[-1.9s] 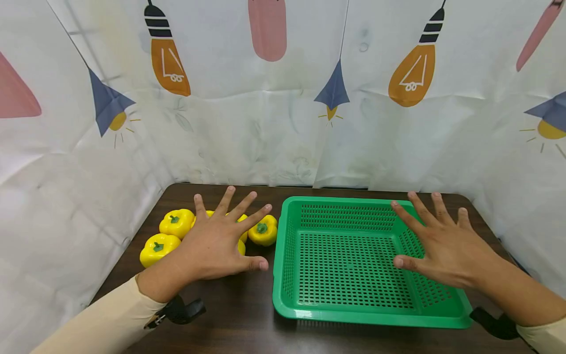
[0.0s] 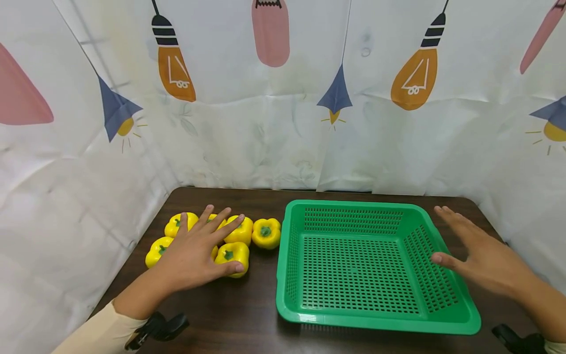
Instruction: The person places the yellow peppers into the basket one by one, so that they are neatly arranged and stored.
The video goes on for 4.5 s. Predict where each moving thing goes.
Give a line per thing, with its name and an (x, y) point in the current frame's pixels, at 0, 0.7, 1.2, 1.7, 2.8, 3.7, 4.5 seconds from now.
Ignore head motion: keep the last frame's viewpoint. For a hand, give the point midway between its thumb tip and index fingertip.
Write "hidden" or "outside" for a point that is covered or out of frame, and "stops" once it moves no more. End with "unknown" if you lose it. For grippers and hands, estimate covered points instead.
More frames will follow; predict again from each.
right hand: (431, 233) (435, 243) (438, 259) (440, 262) (443, 265) stops

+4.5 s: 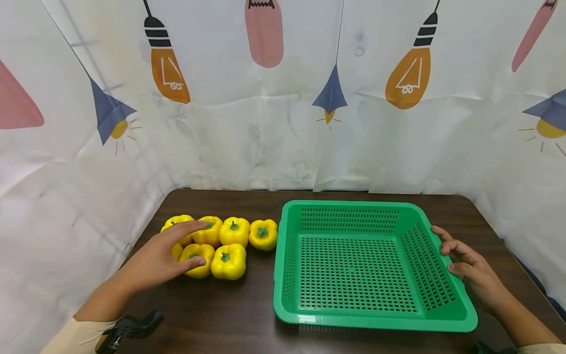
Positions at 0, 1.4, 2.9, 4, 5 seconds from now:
yellow bell pepper: (174, 252) (174, 252) (162, 259) (168, 238) (205, 223)
left hand: (195, 246) (155, 254) (146, 259) (146, 238) (185, 223)

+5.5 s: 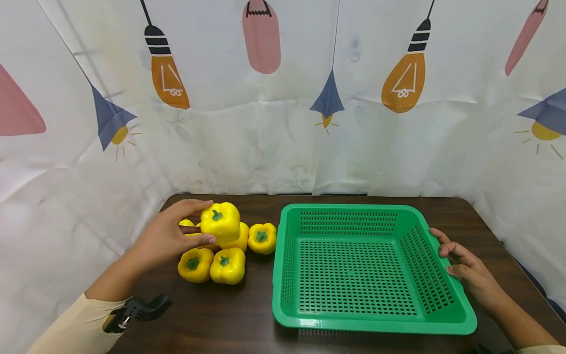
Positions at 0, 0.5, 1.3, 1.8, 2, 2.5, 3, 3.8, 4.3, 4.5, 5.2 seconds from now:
yellow bell pepper: (220, 223) (240, 221) (266, 220) (281, 219) (286, 219) (298, 219) (309, 218) (328, 217) (337, 219) (341, 220) (355, 224)
left hand: (203, 223) (223, 221) (252, 221) (268, 219) (273, 219) (285, 220) (298, 218) (317, 216) (328, 219) (332, 219) (347, 223)

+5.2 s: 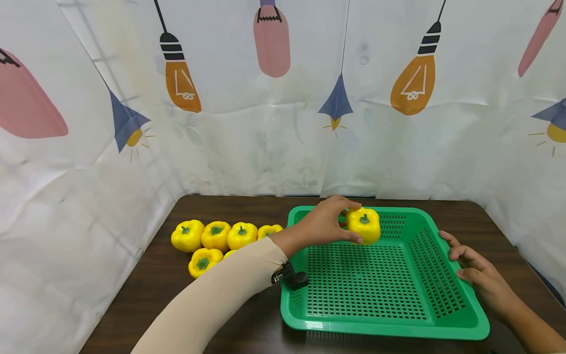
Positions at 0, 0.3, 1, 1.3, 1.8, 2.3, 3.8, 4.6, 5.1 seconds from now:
yellow bell pepper: (363, 226) (368, 228) (376, 231) (380, 232) (386, 233) (389, 235) (404, 238) stops
left hand: (356, 226) (361, 227) (370, 231) (374, 232) (381, 233) (385, 235) (399, 239) (400, 241) (394, 236)

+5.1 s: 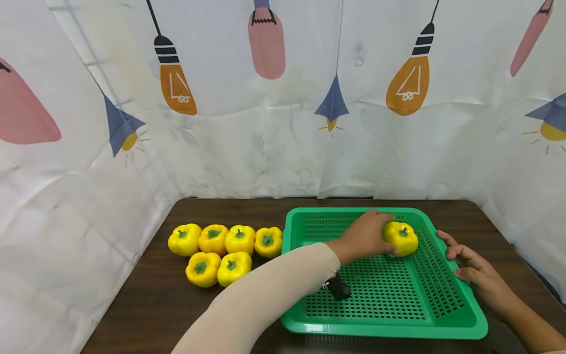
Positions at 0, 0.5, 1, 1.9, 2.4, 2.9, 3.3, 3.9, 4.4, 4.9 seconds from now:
left hand: (392, 237) (381, 223) (350, 212) (299, 201) (269, 204) (250, 210) (233, 216) (214, 227) (197, 240) (192, 258)

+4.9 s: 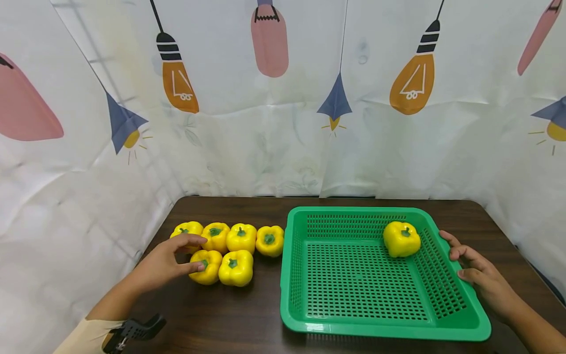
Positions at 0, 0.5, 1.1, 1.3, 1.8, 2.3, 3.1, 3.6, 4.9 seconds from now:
yellow bell pepper: (205, 267) (205, 267) (206, 267) (206, 267) (202, 268) (200, 257) (209, 247) (217, 240) (256, 232)
left hand: (194, 256) (194, 270) (192, 275) (192, 273) (188, 271) (184, 260) (194, 245) (203, 240) (243, 231)

